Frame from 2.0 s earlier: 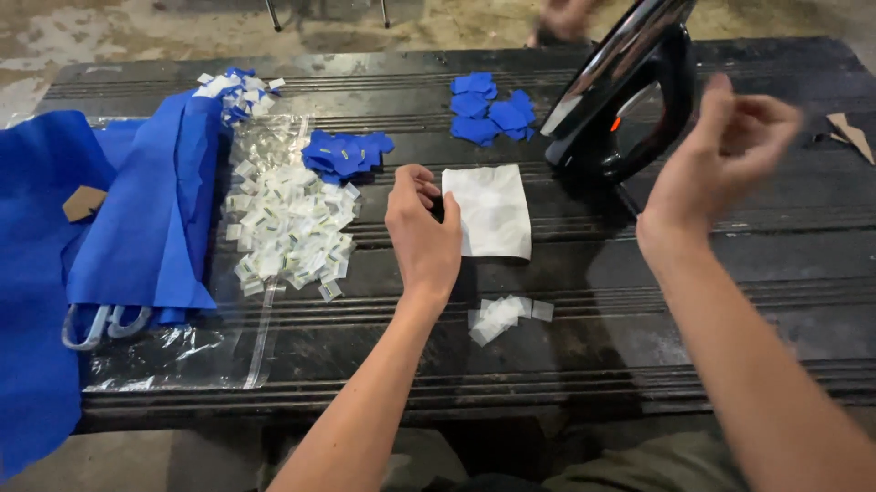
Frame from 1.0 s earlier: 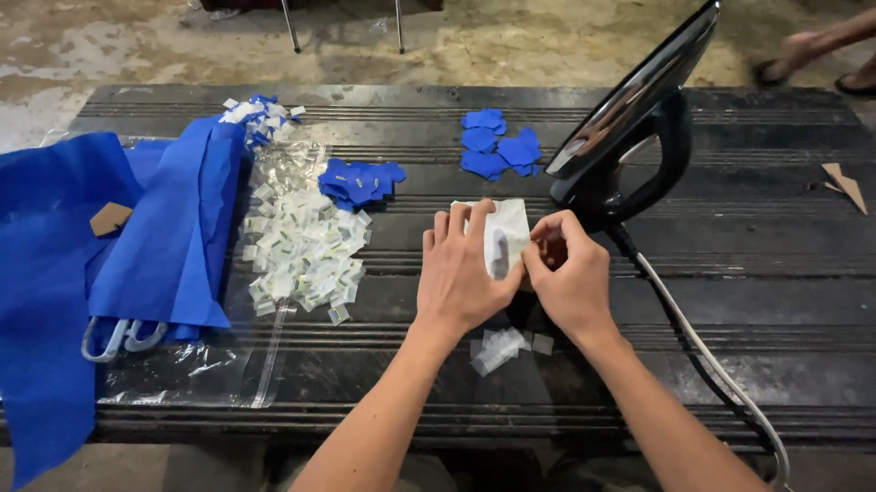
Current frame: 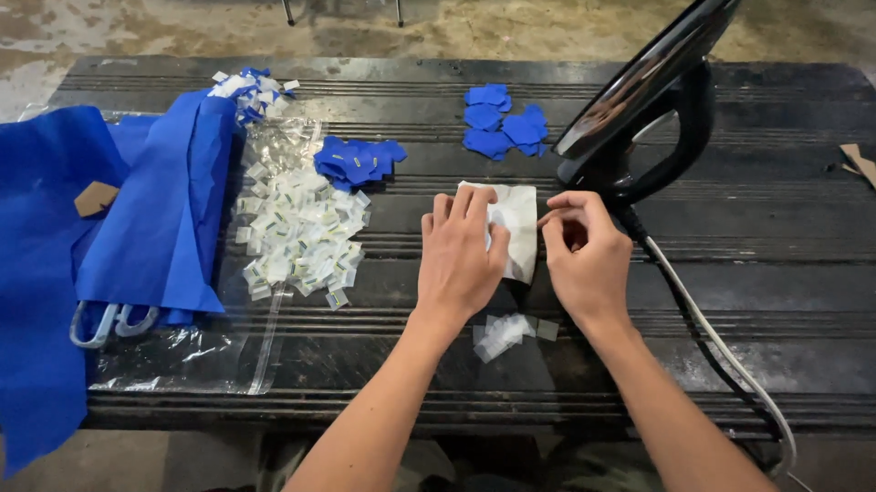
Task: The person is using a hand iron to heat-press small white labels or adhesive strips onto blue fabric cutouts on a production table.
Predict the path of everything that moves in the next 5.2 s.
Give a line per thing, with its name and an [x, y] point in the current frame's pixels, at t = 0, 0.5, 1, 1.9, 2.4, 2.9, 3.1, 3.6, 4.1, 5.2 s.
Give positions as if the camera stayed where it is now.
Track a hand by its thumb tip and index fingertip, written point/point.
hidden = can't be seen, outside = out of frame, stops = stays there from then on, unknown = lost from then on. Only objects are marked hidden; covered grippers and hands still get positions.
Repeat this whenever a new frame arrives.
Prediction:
white paper sheet: [500, 230] [483, 204] [472, 199] [468, 181] [432, 207] [430, 212] stops
small blue fabric cutout: hidden hidden hidden [482, 213] [497, 223] stops
translucent square label backing: hidden hidden hidden [483, 210] [499, 221] [501, 223] [502, 223] [494, 223] stops
left hand: [493, 229]/[494, 209] [475, 207]/[477, 202] [493, 228]/[475, 206] [438, 205]/[448, 187] [460, 229]/[440, 211] [453, 206]/[436, 212] [451, 216]/[447, 196] [486, 235]/[479, 173] stops
right hand: [556, 220]/[548, 209] [538, 233]/[524, 209] [525, 234]/[504, 209] [516, 242]/[495, 225] [513, 234]/[508, 233] [507, 227]/[507, 211] [505, 230]/[507, 212] [505, 223]/[503, 207] [505, 224]/[501, 209] [511, 219]/[504, 212]

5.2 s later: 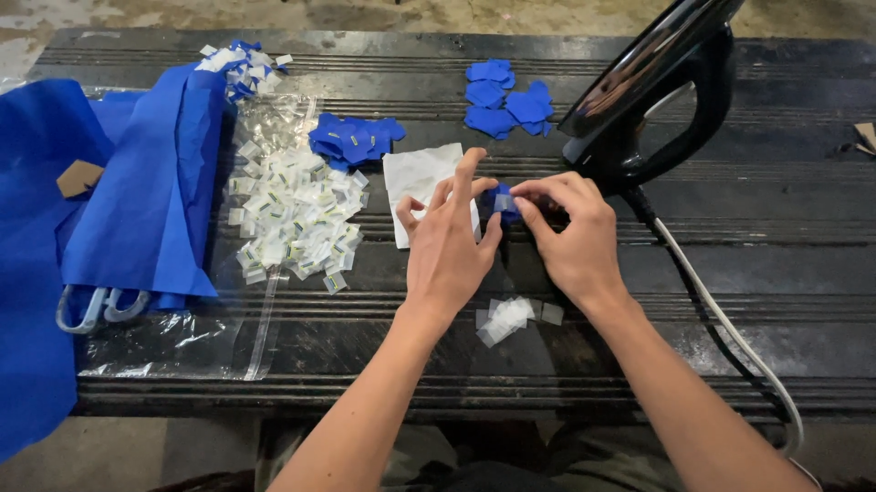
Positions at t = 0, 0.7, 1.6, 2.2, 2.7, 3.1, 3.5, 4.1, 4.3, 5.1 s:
black clothes iron: [656, 87] [656, 87] [656, 87] [656, 87] [656, 87] [656, 87] [656, 87] [656, 87] [656, 72] [637, 206]
white paper sheet: [427, 194] [427, 194] [427, 194] [445, 195] [469, 193] [477, 198] [485, 204] stops
translucent square label backing: [504, 204] [515, 254] [517, 286] stops
left hand: [492, 220]/[481, 150] [490, 214]/[494, 173] [488, 211]/[488, 163] [464, 193]/[461, 182] [491, 192]/[489, 182] [530, 210]/[519, 185] [466, 196]/[460, 182] [467, 196]/[461, 165] [456, 191]/[446, 163] [449, 198]/[444, 177]
right hand: [519, 198]/[511, 191] [520, 249]/[518, 239] [522, 214]/[515, 197] [536, 205]/[522, 192] [538, 237]/[537, 250] [565, 206]/[550, 212] [584, 193]/[565, 198] [680, 118]/[715, 118] [690, 102]/[695, 112] [583, 150]/[631, 163]

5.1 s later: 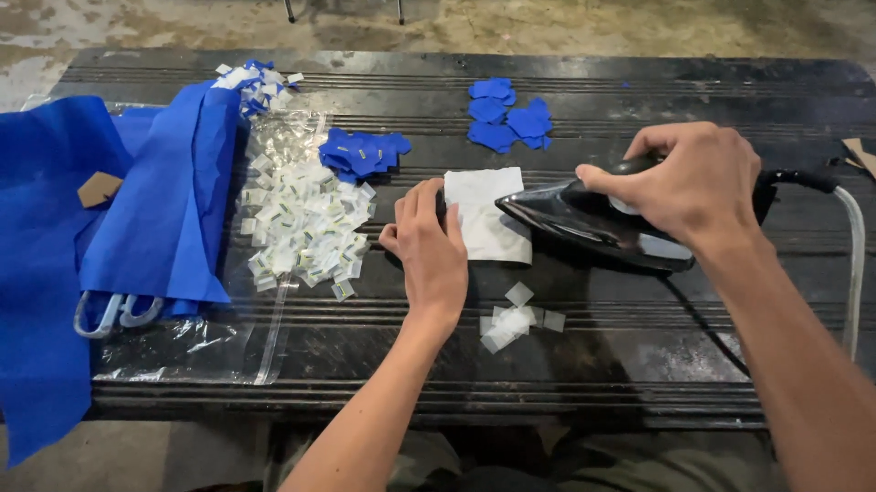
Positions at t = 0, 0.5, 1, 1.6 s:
black clothes iron: [632, 216] [635, 222] [637, 219] [630, 115]
right hand: [580, 164]/[626, 176] [580, 183]/[638, 194] [584, 178]/[641, 190] [695, 64]/[705, 120]

